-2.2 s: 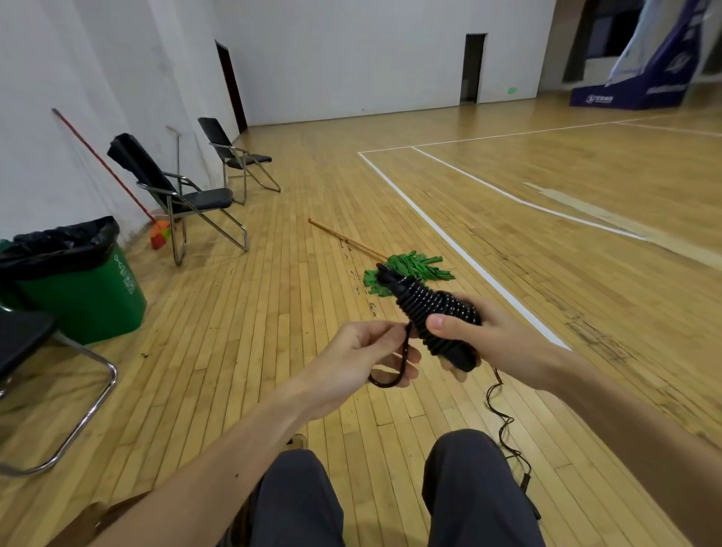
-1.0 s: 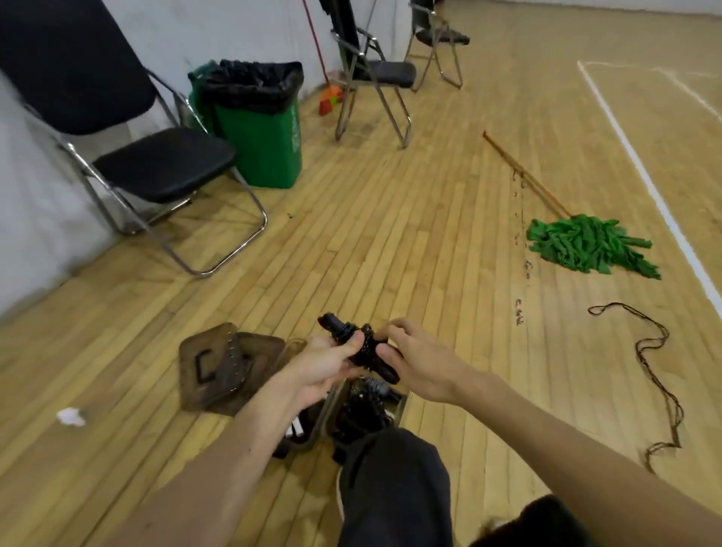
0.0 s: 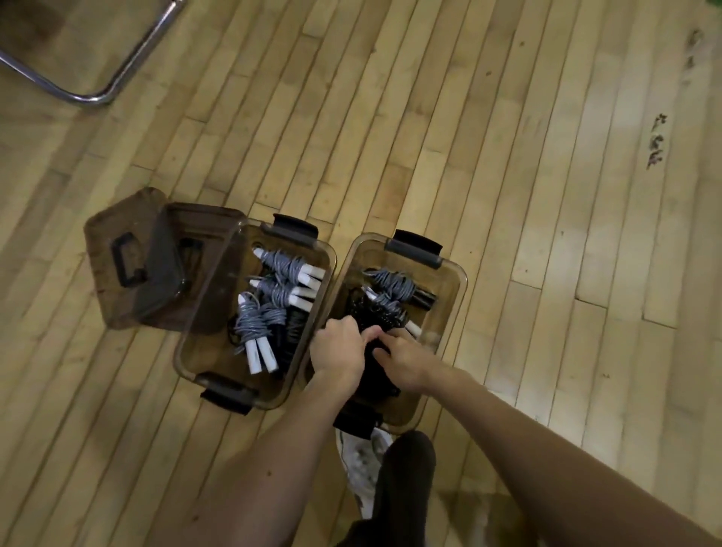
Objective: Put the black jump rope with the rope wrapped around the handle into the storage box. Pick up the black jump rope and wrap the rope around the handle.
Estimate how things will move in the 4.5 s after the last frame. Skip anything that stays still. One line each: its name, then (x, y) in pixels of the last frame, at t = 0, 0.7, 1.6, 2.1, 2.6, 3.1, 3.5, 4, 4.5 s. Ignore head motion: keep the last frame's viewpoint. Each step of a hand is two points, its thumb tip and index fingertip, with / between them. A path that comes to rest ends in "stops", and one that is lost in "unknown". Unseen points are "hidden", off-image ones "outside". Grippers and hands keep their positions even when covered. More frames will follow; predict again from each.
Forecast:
left hand: (377, 323)/(348, 334) outside outside unknown
right hand: (373, 343)/(370, 330) outside outside unknown

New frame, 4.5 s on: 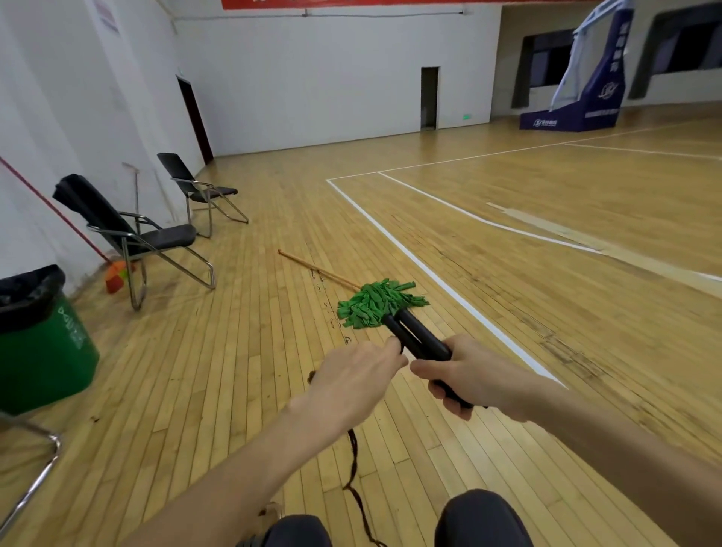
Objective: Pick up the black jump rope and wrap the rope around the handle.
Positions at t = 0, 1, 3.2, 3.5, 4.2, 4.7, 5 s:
black jump rope: (423, 347) (423, 419) (459, 418) (458, 435) (425, 362) (422, 311) (438, 313)
left hand: (403, 352)/(395, 348) (450, 418)/(431, 397) (447, 393)/(444, 387) (443, 404)/(440, 391) (441, 311)/(438, 348) (411, 315)/(416, 344) (413, 344)/(405, 379)
right hand: (410, 367)/(422, 372) (423, 449)/(474, 445) (442, 361)/(461, 404) (435, 439)/(480, 467) (425, 414)/(446, 411) (417, 345)/(425, 343) (434, 346)/(441, 341)

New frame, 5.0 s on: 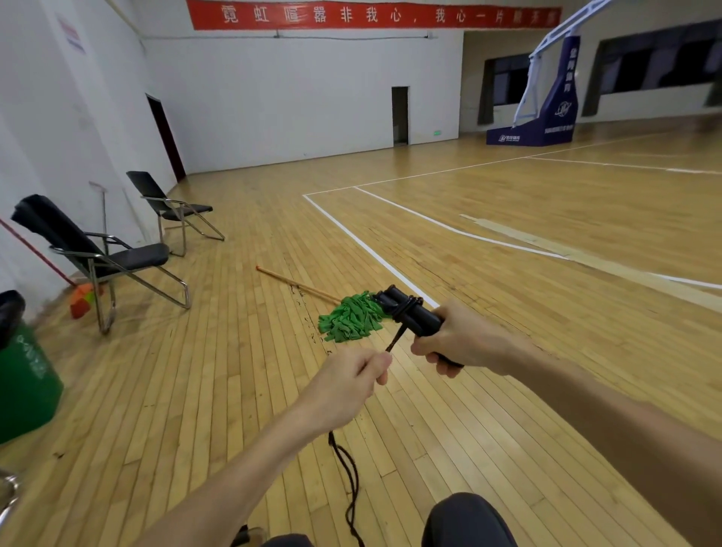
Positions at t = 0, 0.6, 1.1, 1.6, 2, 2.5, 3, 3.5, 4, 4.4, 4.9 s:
black jump rope: (415, 319) (399, 399) (381, 455) (363, 420) (364, 381) (368, 364) (388, 360) (376, 423) (377, 460) (370, 439) (354, 390)
left hand: (392, 349)/(386, 383) (378, 382)/(377, 379) (384, 406)/(386, 403) (366, 372)/(376, 386) (346, 367)/(356, 380) (352, 367)/(363, 387) (380, 396)/(367, 400) (374, 395)/(365, 389) (384, 418)/(383, 414) (385, 383)/(391, 394) (360, 403)/(363, 386)
right hand: (412, 351)/(419, 346) (405, 429)/(411, 418) (397, 491)/(413, 481) (352, 441)/(384, 460) (361, 413)/(361, 423) (369, 383)/(364, 381) (394, 374)/(405, 378) (382, 438)/(388, 441) (387, 479)/(408, 478) (383, 466)/(398, 460) (367, 431)/(375, 386)

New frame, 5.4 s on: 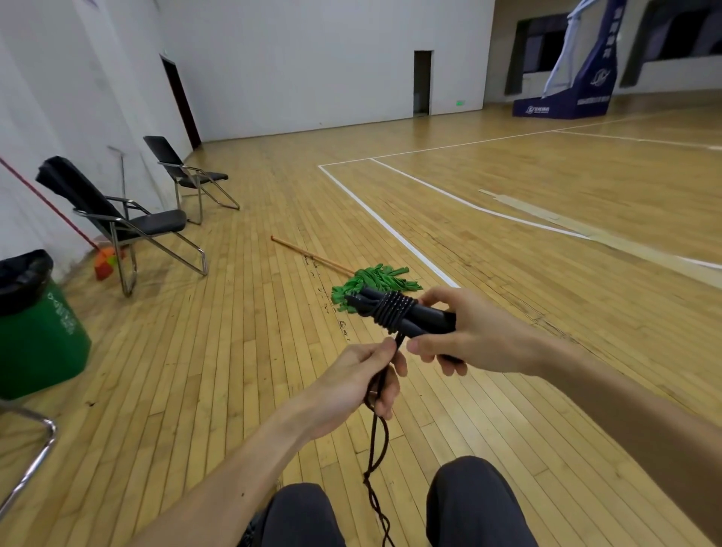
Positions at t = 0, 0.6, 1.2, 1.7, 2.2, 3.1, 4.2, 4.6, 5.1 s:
black jump rope: (403, 316) (415, 341) (405, 413) (390, 415) (378, 351) (400, 301) (387, 409) (389, 421) (388, 367)
left hand: (397, 338)/(406, 375) (404, 364)/(389, 370) (413, 384)/(404, 378) (409, 377)/(400, 355) (403, 306)/(396, 326) (393, 335)/(385, 383) (406, 383)/(391, 366) (417, 377)/(405, 368) (420, 327)/(409, 349)
right hand: (407, 340)/(410, 316) (418, 361)/(425, 355) (415, 430)/(426, 426) (404, 442)/(415, 431) (397, 382)/(400, 366) (411, 322)/(421, 310) (400, 425)/(412, 427) (402, 440)/(420, 439) (406, 410)/(394, 394)

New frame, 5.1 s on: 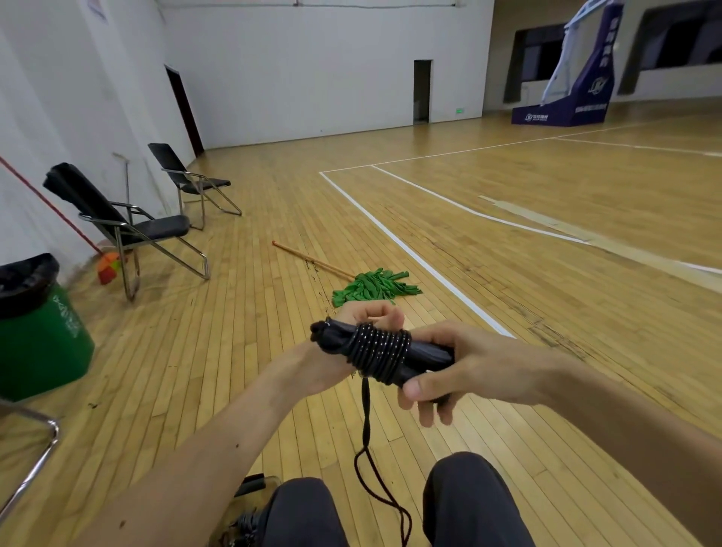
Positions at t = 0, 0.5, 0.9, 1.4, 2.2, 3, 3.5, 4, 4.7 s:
black jump rope: (384, 353) (413, 276) (416, 286) (411, 368) (389, 378) (400, 288) (403, 300) (404, 309) (392, 399)
left hand: (413, 315)/(404, 338) (395, 304)/(399, 342) (419, 340)/(394, 347) (404, 376)/(402, 366) (436, 344)/(431, 338) (403, 298)/(414, 322) (399, 310)/(396, 341) (401, 340)/(396, 333) (440, 388)/(432, 353)
right hand: (400, 392)/(389, 377) (418, 311)/(412, 303) (415, 317)/(419, 311) (398, 391)/(411, 396) (408, 404)/(438, 415) (399, 312)/(394, 324) (404, 334)/(419, 315) (408, 348)/(409, 330) (440, 432)/(445, 428)

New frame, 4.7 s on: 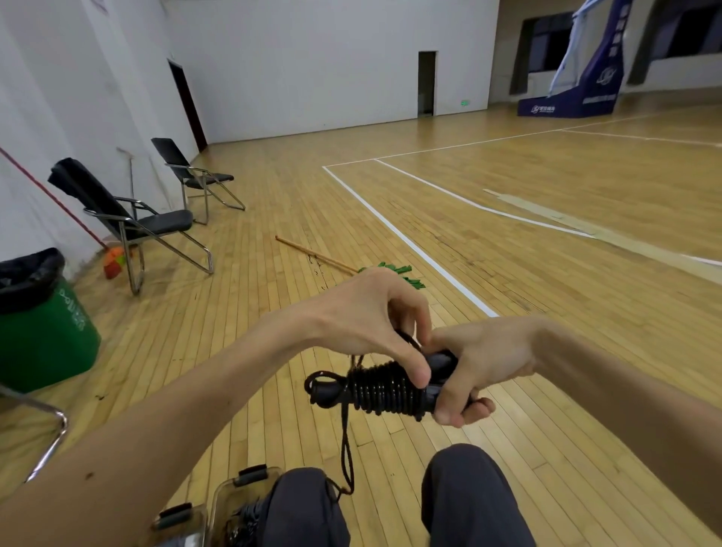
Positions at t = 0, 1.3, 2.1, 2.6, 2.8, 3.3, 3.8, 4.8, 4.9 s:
black jump rope: (386, 388) (402, 295) (422, 310) (396, 376) (388, 390) (389, 390) (390, 337) (411, 361) (404, 383)
left hand: (433, 378)/(425, 343) (405, 303)/(412, 322) (410, 340)/(394, 345) (416, 360)/(397, 331) (417, 378)/(403, 341) (443, 370)/(405, 350) (431, 294)/(402, 332) (391, 351)/(379, 347) (400, 371)/(384, 364)
right hand: (433, 421)/(438, 417) (404, 341)/(401, 325) (417, 288)/(415, 325) (410, 305)/(403, 401) (410, 311)/(405, 417) (395, 413)/(407, 425) (391, 371)/(397, 382) (397, 382)/(414, 385) (395, 414)/(412, 411)

